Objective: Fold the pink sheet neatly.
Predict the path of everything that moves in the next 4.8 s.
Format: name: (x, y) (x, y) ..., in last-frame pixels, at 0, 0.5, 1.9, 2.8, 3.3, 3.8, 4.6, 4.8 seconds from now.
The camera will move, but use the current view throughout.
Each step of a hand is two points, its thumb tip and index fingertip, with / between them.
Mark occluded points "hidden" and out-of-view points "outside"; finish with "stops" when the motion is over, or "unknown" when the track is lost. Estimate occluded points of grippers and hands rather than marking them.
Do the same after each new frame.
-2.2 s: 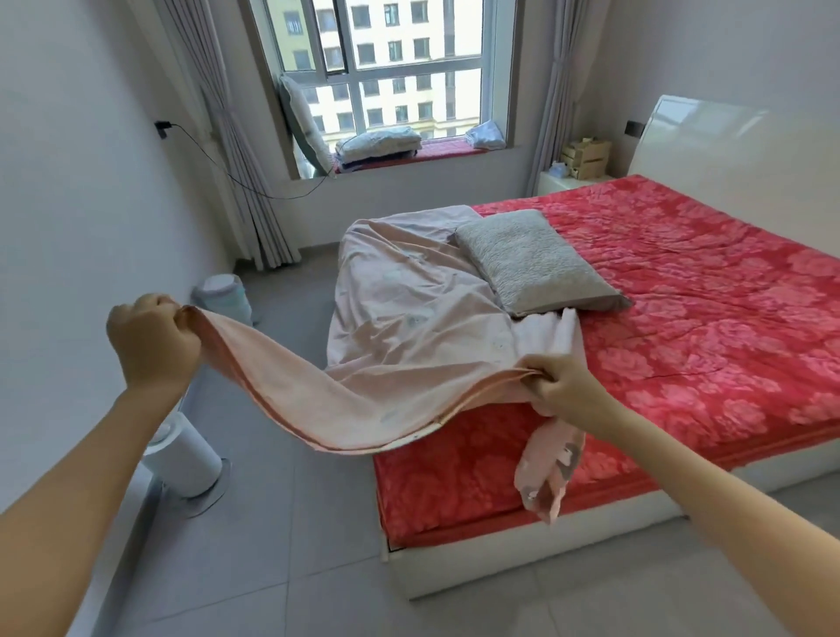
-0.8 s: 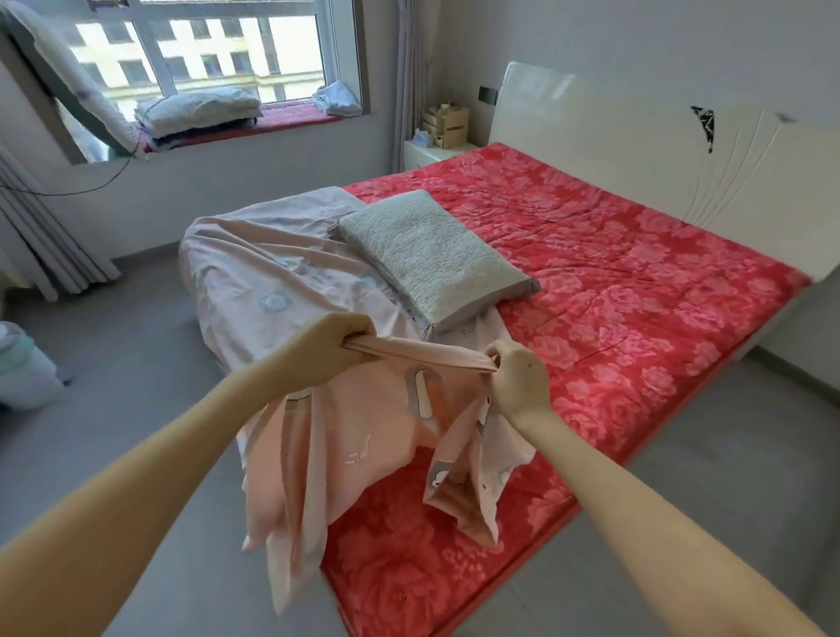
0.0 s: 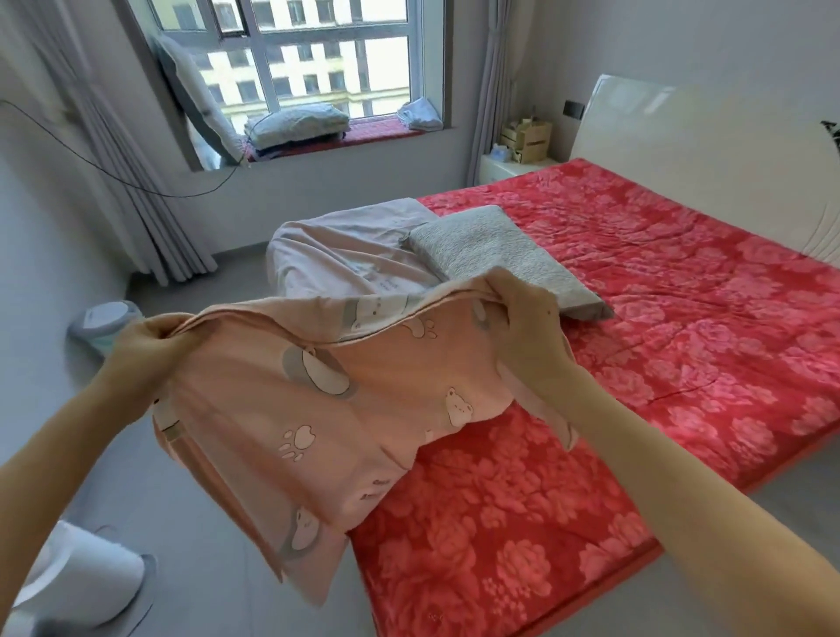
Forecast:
pink bear-print sheet: (348, 374) (318, 363) (339, 292) (406, 334) stops
white quilted pillow with grey trim: (505, 256) (505, 256) (505, 256) (505, 256) (481, 276) (480, 272) (505, 187) (536, 241)
left hand: (216, 313)/(221, 324) (175, 241)/(182, 269) (272, 181)/(270, 191) (422, 236)/(412, 239) (453, 259)/(442, 270) (445, 229)/(433, 229) (460, 101)/(447, 106) (486, 123)/(471, 126)
right hand: (488, 294)/(479, 306) (406, 281)/(408, 281) (333, 170)/(334, 175) (457, 262)/(466, 268) (487, 261)/(515, 268) (505, 249)/(508, 251) (517, 142)/(507, 139) (539, 165)/(538, 170)

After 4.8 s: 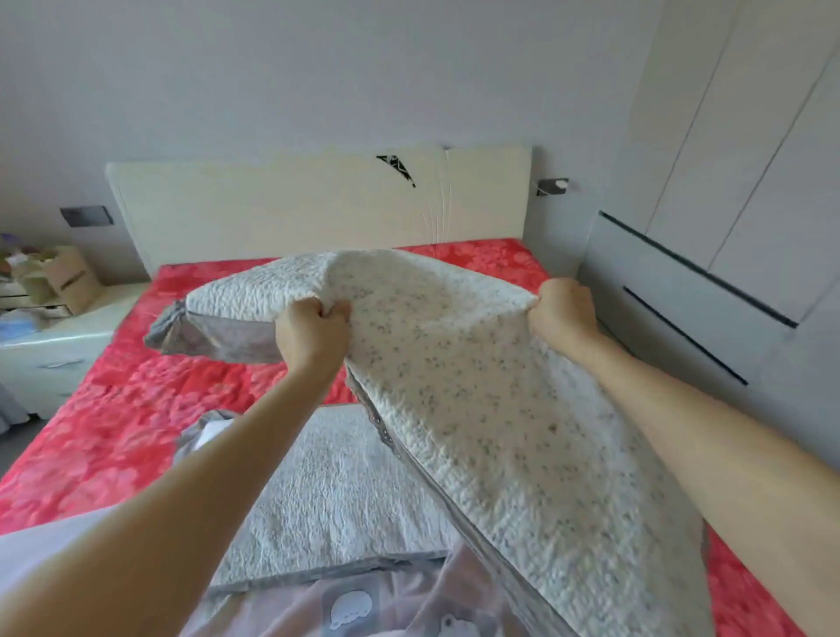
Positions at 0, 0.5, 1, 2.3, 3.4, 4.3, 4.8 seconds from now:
pink bear-print sheet: (341, 607) (341, 607) (341, 607) (341, 607) outside outside outside
white quilted pillow with grey trim: (453, 387) (713, 581) (711, 561) (711, 561) hidden hidden hidden
white quilted pillow with grey trim: (328, 499) (328, 499) (328, 499) (435, 403) (525, 556) (525, 556) hidden
left hand: (340, 303)/(328, 327) (498, 438)/(488, 441) (331, 536)/(327, 558) (383, 324)/(390, 337) outside outside outside
right hand: (544, 308)/(546, 315) (725, 452)/(715, 455) (431, 481)/(451, 476) (606, 377)/(609, 404) outside outside outside

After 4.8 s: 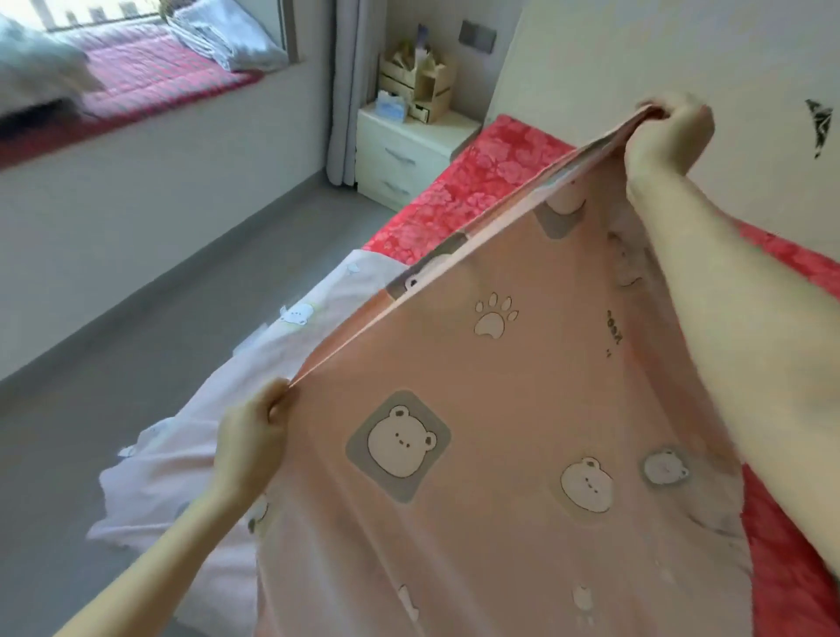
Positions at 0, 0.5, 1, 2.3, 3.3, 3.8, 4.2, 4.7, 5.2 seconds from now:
pink bear-print sheet: (472, 433) (379, 449) (345, 434) (288, 465) (248, 445) (237, 478) (213, 483) (118, 498) (123, 503)
left hand: (285, 392)/(292, 409) (249, 439)/(226, 430) (135, 559)/(133, 545) (185, 515)/(209, 472) (88, 533)/(80, 551) (79, 596)/(68, 609) (27, 613)/(8, 632) outside outside
right hand: (640, 126)/(622, 110) (392, 285)/(381, 258) (235, 486)/(221, 470) (222, 419)/(230, 431) (151, 484)/(108, 483) (130, 495)/(122, 506) (84, 562)/(72, 584) outside outside

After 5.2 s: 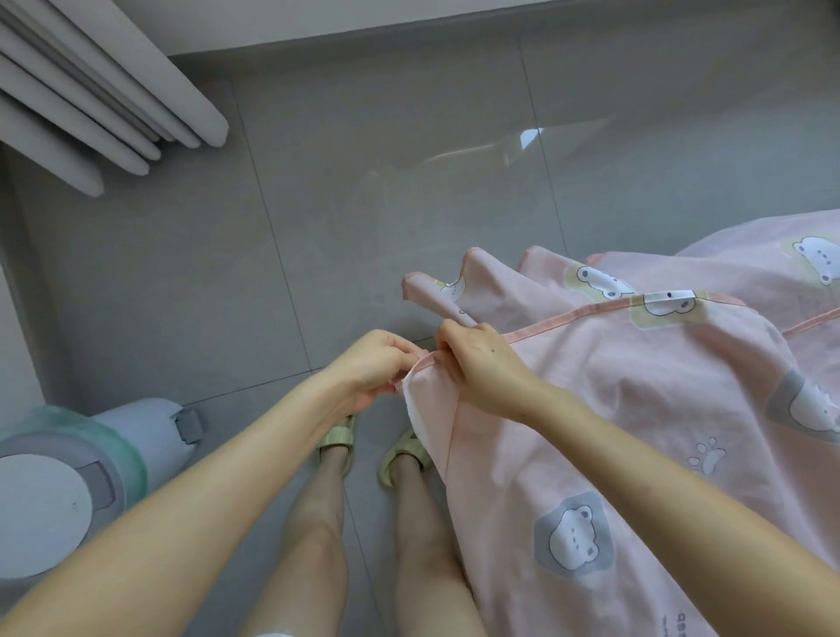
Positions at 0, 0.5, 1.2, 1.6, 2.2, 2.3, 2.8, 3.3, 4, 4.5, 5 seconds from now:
pink bear-print sheet: (643, 427) (649, 364) (569, 299) (541, 316) (547, 229) (559, 220) (595, 242) (602, 240) (554, 264) (523, 257) (528, 322)
left hand: (419, 372)/(433, 377) (451, 292)/(448, 300) (413, 271)/(419, 253) (402, 297)/(393, 293) (376, 211)/(364, 203) (393, 196)/(391, 189) (437, 201)/(443, 192) (429, 213)/(430, 217) (420, 217)/(424, 224) (409, 258)/(412, 255) (423, 323)/(426, 322)
right hand: (451, 351)/(448, 355) (465, 309)/(489, 314) (472, 278)/(485, 274) (463, 278)/(478, 275) (383, 213)/(378, 235) (395, 203)/(385, 205) (436, 188)/(417, 194) (431, 191)/(426, 208) (428, 233)/(426, 231) (465, 237)/(473, 220) (461, 252)/(471, 247)

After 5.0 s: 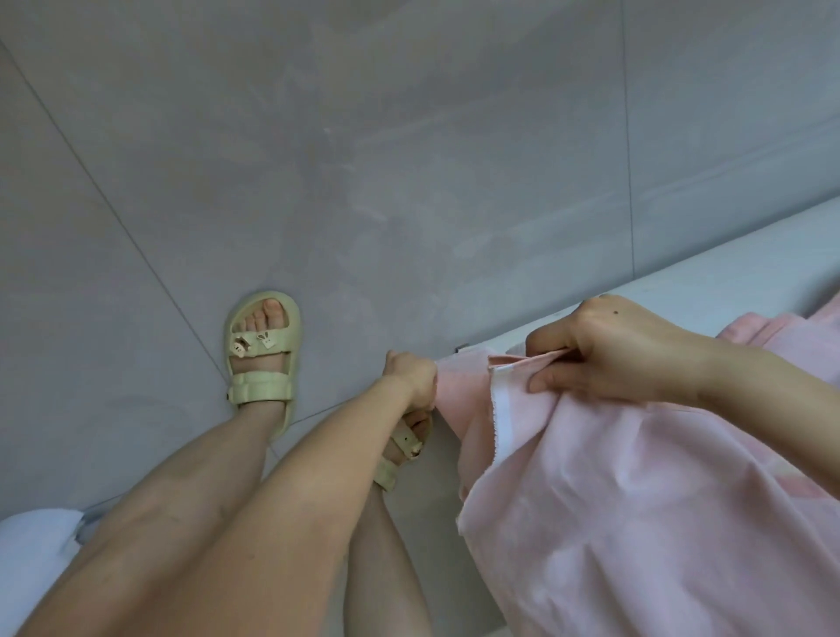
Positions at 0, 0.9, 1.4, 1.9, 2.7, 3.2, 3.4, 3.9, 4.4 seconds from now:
pink bear-print sheet: (650, 506) outside hidden hidden hidden hidden hidden hidden hidden
left hand: (429, 396)/(432, 384) (315, 544)/(297, 532) unknown
right hand: (525, 378)/(549, 373) outside unknown

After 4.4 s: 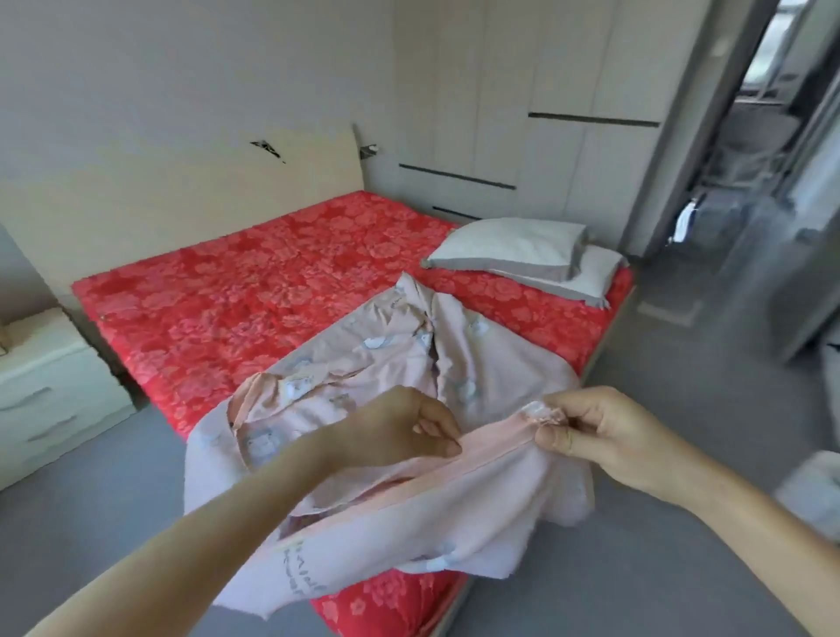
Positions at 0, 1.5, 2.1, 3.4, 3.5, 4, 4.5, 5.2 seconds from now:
pink bear-print sheet: (381, 401) (327, 498) (296, 542) (306, 522) (301, 527) (297, 553) (297, 534) (299, 401)
left hand: (456, 447)/(458, 445) (388, 594)/(406, 593) (393, 636)/outside (309, 582)/(313, 591) (265, 632)/outside outside (377, 593)/(384, 580) (388, 457)/(386, 461)
right hand: (533, 428)/(521, 434) outside outside (649, 626)/(624, 611) (642, 621)/(615, 606) outside outside/(752, 634) (680, 432)/(676, 428)

